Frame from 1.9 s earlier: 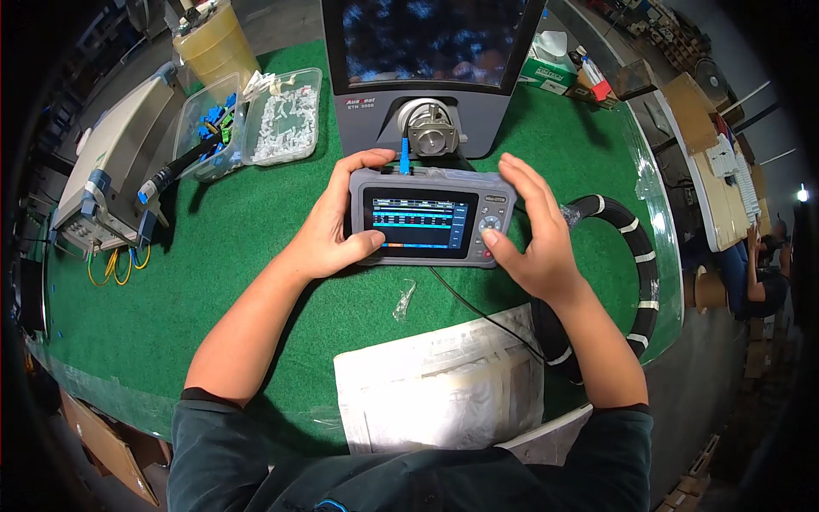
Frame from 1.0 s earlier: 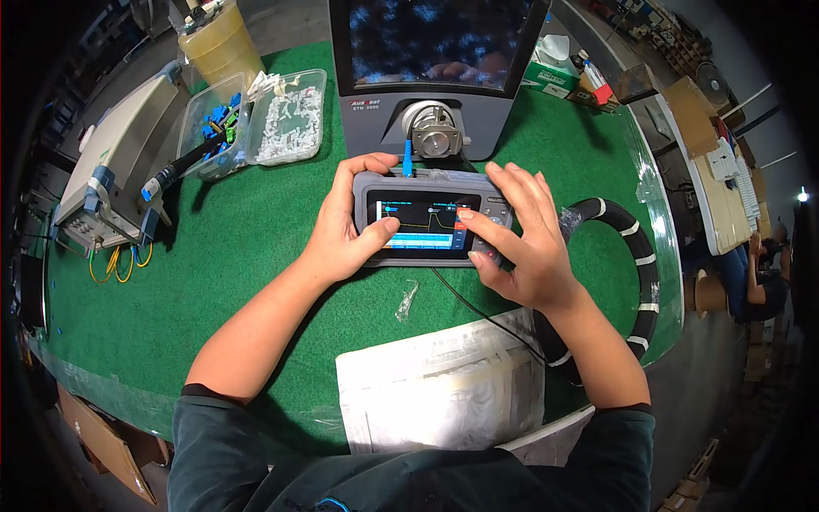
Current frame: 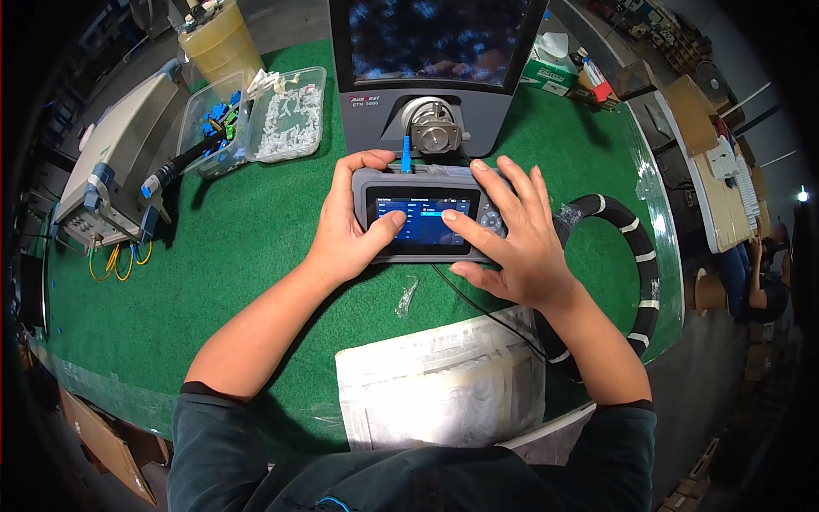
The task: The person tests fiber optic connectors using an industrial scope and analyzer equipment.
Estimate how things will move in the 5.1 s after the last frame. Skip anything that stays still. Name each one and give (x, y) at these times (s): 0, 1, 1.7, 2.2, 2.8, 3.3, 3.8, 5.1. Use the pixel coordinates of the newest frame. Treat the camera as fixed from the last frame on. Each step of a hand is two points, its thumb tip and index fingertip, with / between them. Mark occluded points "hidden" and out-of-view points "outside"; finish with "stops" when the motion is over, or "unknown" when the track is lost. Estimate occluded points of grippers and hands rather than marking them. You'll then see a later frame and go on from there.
left hand: (398, 218)/(381, 163) (398, 224)/(381, 163) (392, 221)/(380, 162) (392, 220)/(380, 162) (396, 216)/(380, 163) (388, 164)/(391, 169) (418, 150)/(400, 163) (413, 154)/(394, 168)

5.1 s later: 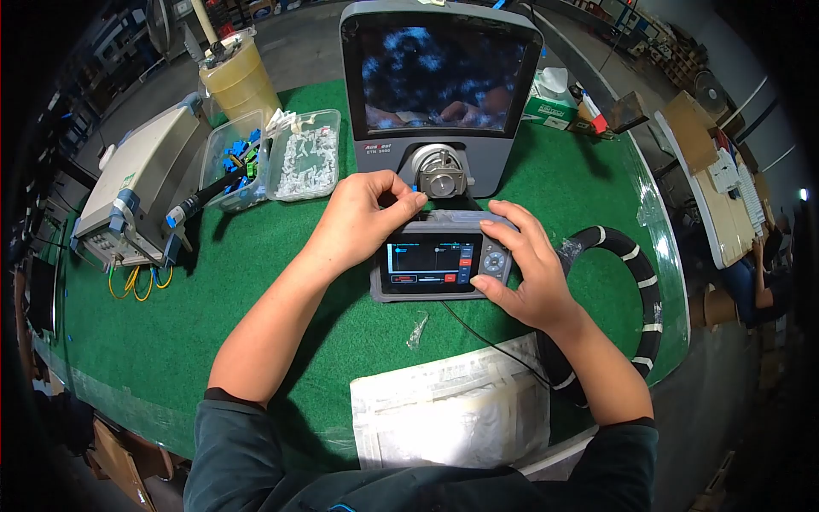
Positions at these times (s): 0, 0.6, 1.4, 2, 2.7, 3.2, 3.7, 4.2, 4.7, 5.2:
left hand: (422, 198)/(405, 212) (421, 198)/(404, 211) (392, 191)/(408, 203) (380, 190)/(396, 182) (369, 185)/(397, 182) (373, 192)/(399, 192) stops
right hand: (475, 282)/(487, 225) (475, 280)/(487, 226) (482, 268)/(503, 210) (475, 272)/(510, 191) (478, 268)/(514, 190) (482, 265)/(513, 193) (484, 262)/(513, 195) (484, 261)/(508, 198) unknown

